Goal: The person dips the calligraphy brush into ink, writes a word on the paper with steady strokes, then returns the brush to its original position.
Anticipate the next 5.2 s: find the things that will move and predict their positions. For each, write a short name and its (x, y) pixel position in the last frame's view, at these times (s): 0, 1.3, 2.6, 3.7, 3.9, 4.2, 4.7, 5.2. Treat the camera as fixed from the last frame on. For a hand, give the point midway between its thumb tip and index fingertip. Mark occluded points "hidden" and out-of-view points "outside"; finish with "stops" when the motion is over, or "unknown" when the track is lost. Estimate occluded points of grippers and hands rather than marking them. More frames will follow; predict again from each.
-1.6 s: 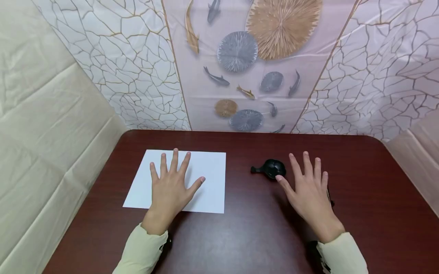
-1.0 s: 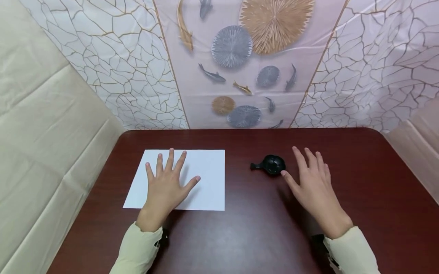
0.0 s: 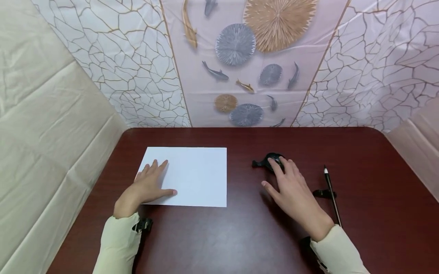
white sheet of paper: (182, 176) (184, 182) (188, 189) (202, 200) (205, 201) (209, 204) (216, 209) (224, 211)
left hand: (177, 176) (179, 185) (182, 195) (195, 206) (198, 208) (201, 210) (208, 214) (215, 214)
right hand: (270, 170) (223, 188) (227, 196) (240, 207) (243, 209) (247, 212) (256, 217) (263, 219)

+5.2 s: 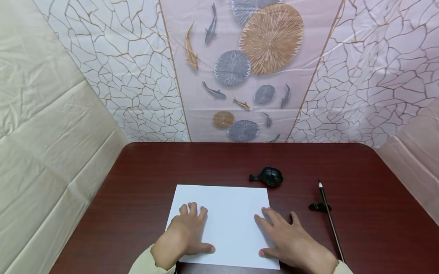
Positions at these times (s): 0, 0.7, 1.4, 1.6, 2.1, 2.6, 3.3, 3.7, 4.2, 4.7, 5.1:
white sheet of paper: (222, 225) (234, 226) (241, 226) (244, 226) (248, 227) stops
left hand: (213, 229) (219, 225) (205, 217) (204, 219) (207, 224) stops
right hand: (260, 233) (273, 233) (281, 233) (284, 232) (288, 234) (290, 236) (326, 218) (342, 229) (340, 230) (337, 230) (339, 227)

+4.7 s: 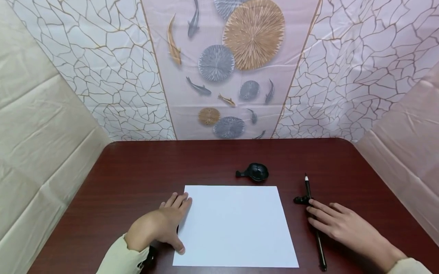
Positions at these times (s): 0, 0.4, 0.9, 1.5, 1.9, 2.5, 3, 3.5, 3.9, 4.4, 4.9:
black calligraphy brush: (314, 218) (316, 216) (308, 209) (301, 177) (293, 151) (283, 145) (280, 148) (278, 150) (278, 150) (281, 149) (284, 148)
right hand: (319, 220) (322, 218) (313, 207) (296, 174) (287, 152) (282, 148) (281, 149) (280, 150) (280, 150) stops

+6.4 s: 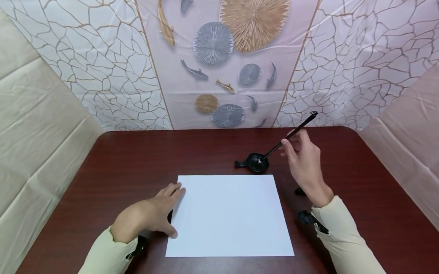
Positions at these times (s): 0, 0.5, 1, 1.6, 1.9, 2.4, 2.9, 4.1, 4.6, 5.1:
black calligraphy brush: (288, 137) (291, 136) (288, 136) (282, 139) (286, 137) (292, 135) (288, 136) (280, 128) (241, 143) (225, 156)
right hand: (288, 139) (290, 138) (287, 139) (282, 140) (286, 139) (291, 137) (288, 137) (277, 132) (239, 145) (223, 160)

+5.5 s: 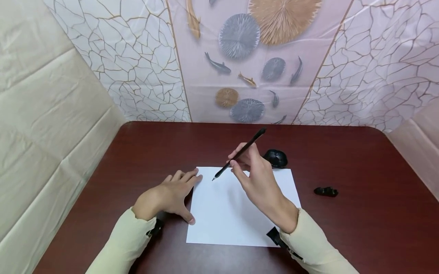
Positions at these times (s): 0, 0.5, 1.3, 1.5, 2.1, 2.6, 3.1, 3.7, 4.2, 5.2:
black calligraphy brush: (237, 155) (231, 160) (227, 165) (225, 169) (231, 161) (234, 159) (233, 161) (233, 163) (232, 166) (235, 161)
right hand: (236, 157) (230, 160) (226, 167) (225, 171) (229, 164) (232, 160) (231, 161) (233, 164) (234, 168) (235, 163)

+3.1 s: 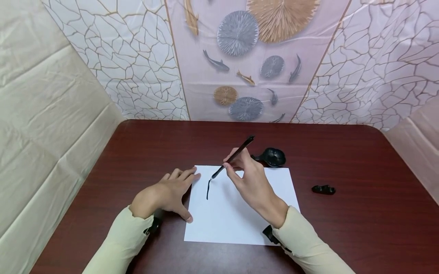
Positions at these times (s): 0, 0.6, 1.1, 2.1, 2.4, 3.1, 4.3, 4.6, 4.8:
black calligraphy brush: (231, 159) (231, 162) (231, 164) (233, 160) (235, 158) (243, 156) (246, 170) (249, 176) (249, 177)
right hand: (229, 159) (231, 163) (232, 166) (233, 162) (234, 159) (241, 159) (244, 173) (248, 177) (248, 179)

